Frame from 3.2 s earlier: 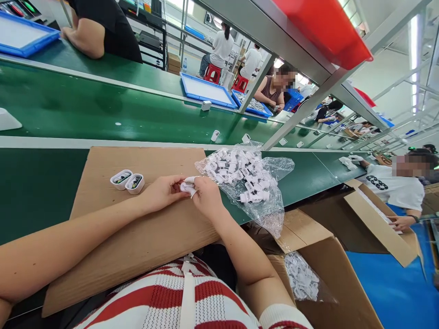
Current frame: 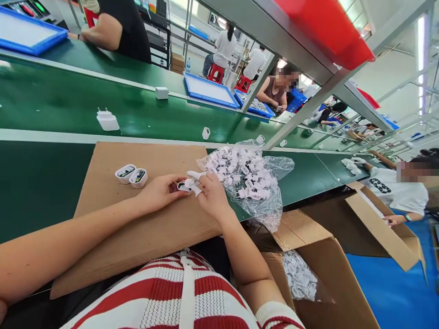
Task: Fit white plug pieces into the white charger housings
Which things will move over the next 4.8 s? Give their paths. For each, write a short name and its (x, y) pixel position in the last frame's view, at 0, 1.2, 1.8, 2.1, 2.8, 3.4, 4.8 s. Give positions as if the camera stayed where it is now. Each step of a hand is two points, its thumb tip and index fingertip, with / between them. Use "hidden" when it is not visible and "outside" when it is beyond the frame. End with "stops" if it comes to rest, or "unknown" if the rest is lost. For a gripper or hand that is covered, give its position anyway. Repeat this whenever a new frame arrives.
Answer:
white charger housing: (184, 186) hidden (147, 123) stops
white charger housing: (206, 133) (206, 133) (170, 133) (182, 155) (188, 190) stops
white plug piece: (191, 185) hidden hidden (145, 119) stops
white plug piece: hidden hidden (248, 178) (242, 181) (205, 188) (206, 193) (190, 183)
right hand: (197, 187)/(188, 178) (238, 183)/(235, 176) (240, 180)/(239, 174) (233, 179)/(234, 174) (211, 186)/(211, 182) (207, 197)/(201, 189) (199, 192)/(191, 191)

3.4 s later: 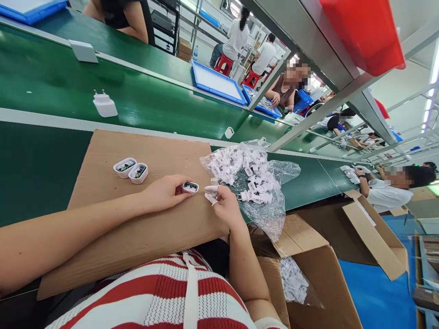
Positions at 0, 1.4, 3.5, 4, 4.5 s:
white charger housing: (191, 187) (190, 187) hidden (146, 111) (146, 111)
white charger housing: (229, 133) (229, 133) (229, 133) (210, 145) (184, 163)
white plug piece: (211, 196) (194, 184) hidden hidden (56, 88)
left hand: (192, 193)/(195, 187) (194, 192)/(196, 181) (169, 118)/(161, 91) unknown
right hand: (209, 197)/(203, 188) (201, 191)/(193, 190) (249, 170)/(240, 166) (276, 174)/(272, 169) (263, 198)/(259, 188)

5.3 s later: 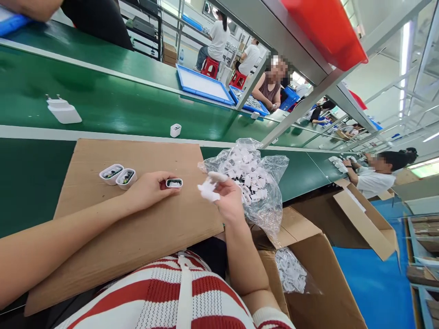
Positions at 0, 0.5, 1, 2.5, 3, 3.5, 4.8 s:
white charger housing: (174, 184) (168, 182) (170, 181) (118, 125) stops
white charger housing: (176, 131) (176, 131) (176, 131) hidden (178, 179) (172, 190) (150, 127)
white plug piece: (208, 190) (176, 181) (176, 179) (116, 118) stops
white plug piece: hidden hidden hidden (251, 193) (227, 200) (179, 186) (149, 122)
right hand: (204, 190)/(209, 174) (178, 180)/(177, 173) (183, 184)/(176, 184) (228, 189)/(236, 186) (208, 196)/(208, 180) (194, 180)/(188, 180) (226, 202)/(224, 201)

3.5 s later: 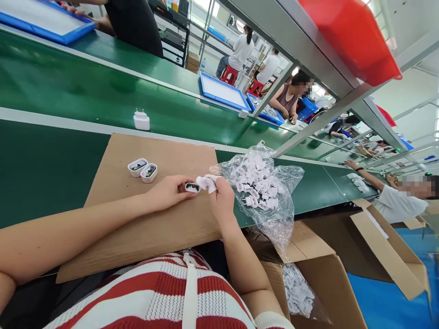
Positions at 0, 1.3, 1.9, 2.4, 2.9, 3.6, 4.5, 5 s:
white charger housing: (192, 187) (176, 127) (163, 127) stops
white charger housing: (149, 172) (149, 172) (150, 175) (192, 187) (191, 190) (197, 194) (149, 117) (149, 117)
white plug piece: (204, 184) (177, 123) (162, 120) (162, 120) (162, 120) (162, 120) hidden hidden
white plug piece: hidden hidden hidden (258, 200) (198, 189) (202, 194) (189, 150) (178, 116)
left hand: (197, 193)/(197, 185) (182, 127)/(172, 130) (149, 180)/(153, 179) (195, 193)/(188, 186) (197, 196)/(197, 185) (194, 195)/(185, 193) (195, 121)/(189, 112) (225, 172)/(218, 171)
right hand: (208, 180)/(202, 180) (236, 206)/(234, 204) (242, 191)/(239, 183) (251, 193)/(247, 187) (201, 188)/(195, 186) (201, 192)/(194, 191) (248, 180)/(246, 176) (241, 165)/(235, 162)

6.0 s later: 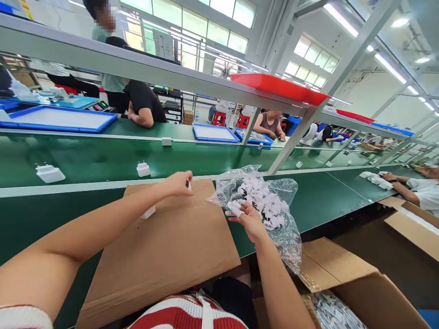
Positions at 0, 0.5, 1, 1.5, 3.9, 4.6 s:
white charger housing: (188, 185) (206, 211) (190, 204) (197, 201) (142, 169) (142, 169)
white charger housing: (148, 212) (148, 212) (148, 212) (148, 212) (185, 218) (184, 219)
white plug piece: (235, 209) (219, 210) (200, 209) (202, 207) (141, 165) (141, 165)
white plug piece: hidden hidden hidden hidden (199, 213) (189, 217)
left hand: (188, 192)/(191, 182) (202, 221)/(201, 216) (205, 218)/(204, 213) (205, 218)/(204, 212) (192, 222)/(190, 216) (188, 221)/(188, 219)
right hand: (231, 210)/(232, 202) (212, 210)/(212, 207) (205, 214)/(200, 212) (208, 215)/(202, 215) (195, 210)/(196, 207) (186, 218)/(183, 214)

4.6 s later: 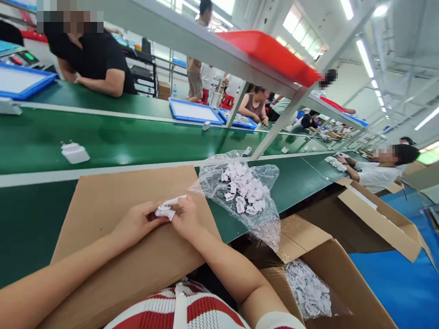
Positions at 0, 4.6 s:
clear bag of white plug pieces: (241, 187) (252, 177)
left hand: (168, 215)/(168, 211) (255, 161)/(252, 158)
right hand: (166, 210)/(162, 207) (265, 172)/(265, 169)

